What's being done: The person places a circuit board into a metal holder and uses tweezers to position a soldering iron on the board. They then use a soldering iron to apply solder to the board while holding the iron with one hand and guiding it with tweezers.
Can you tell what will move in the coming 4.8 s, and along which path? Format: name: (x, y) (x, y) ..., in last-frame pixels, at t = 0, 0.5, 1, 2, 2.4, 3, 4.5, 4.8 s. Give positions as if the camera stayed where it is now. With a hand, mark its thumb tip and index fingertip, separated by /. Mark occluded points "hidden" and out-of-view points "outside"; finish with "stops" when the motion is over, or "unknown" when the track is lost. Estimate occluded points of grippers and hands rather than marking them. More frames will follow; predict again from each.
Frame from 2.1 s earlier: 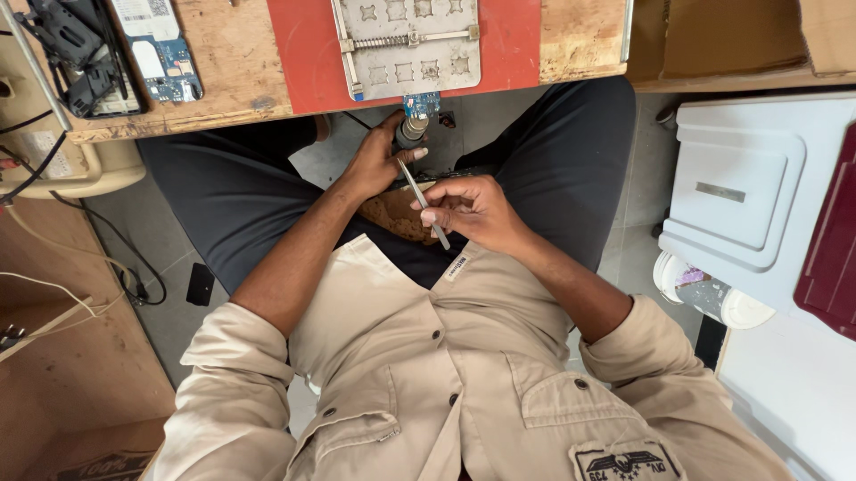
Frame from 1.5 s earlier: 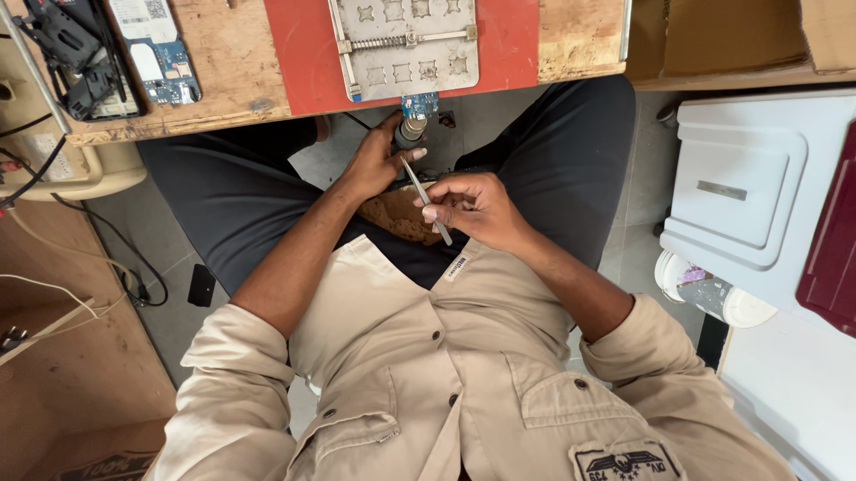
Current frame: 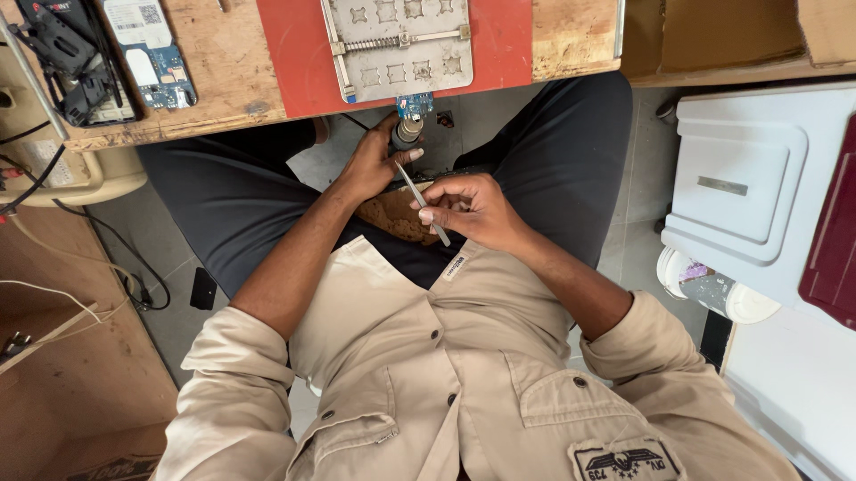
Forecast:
metal tweezers: (423, 203) (423, 204) (425, 202) (423, 208) (429, 196) (451, 168) (442, 177) (425, 194)
right hand: (424, 214)/(418, 205) (425, 214)/(418, 206) (428, 210)/(419, 203) (426, 219)/(424, 213) (432, 205)/(424, 197) (451, 169)/(441, 169) (442, 184)/(435, 179) (428, 204)/(420, 195)

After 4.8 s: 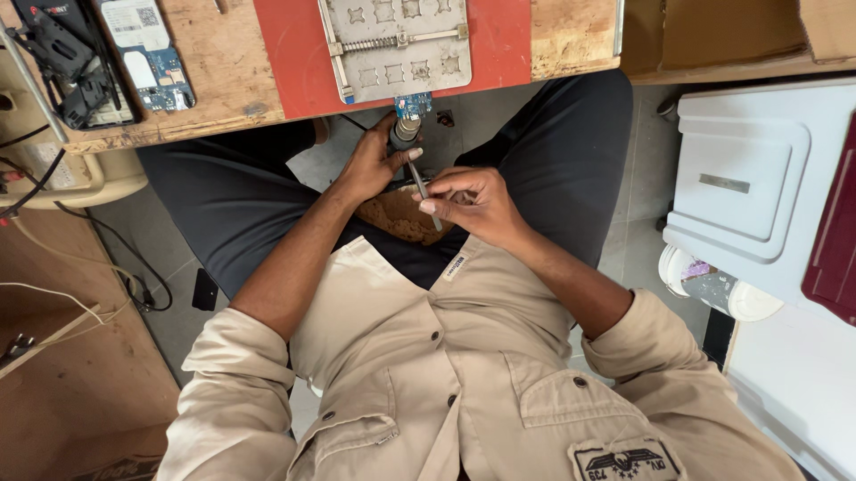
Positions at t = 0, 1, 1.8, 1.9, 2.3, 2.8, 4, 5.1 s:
metal tweezers: (424, 194) (422, 200) (423, 200) (421, 206) (431, 201) (427, 189) (425, 183) (440, 178)
right hand: (427, 203)/(419, 195) (426, 207)/(412, 201) (427, 208)/(413, 202) (426, 215)/(415, 206) (429, 205)/(430, 206) (429, 194)/(420, 189) (426, 186)/(419, 189) (440, 178)/(438, 184)

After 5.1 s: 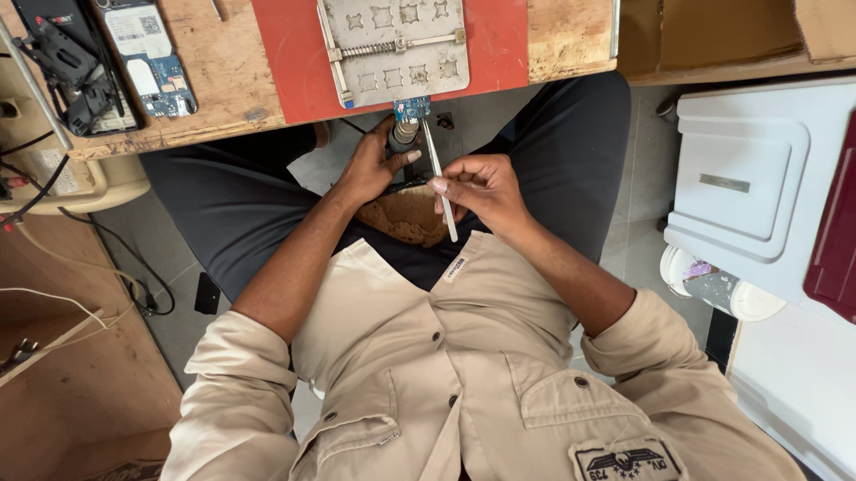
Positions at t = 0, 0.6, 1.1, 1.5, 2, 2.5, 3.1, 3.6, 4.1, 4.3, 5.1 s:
metal tweezers: (439, 180) (440, 182) (440, 180) (440, 181) (424, 194) (437, 181) stops
right hand: (439, 180)/(437, 186) (440, 182)/(438, 188) (440, 181)/(436, 185) (439, 182)/(438, 187) (428, 202)/(417, 192) (440, 181)/(435, 183) stops

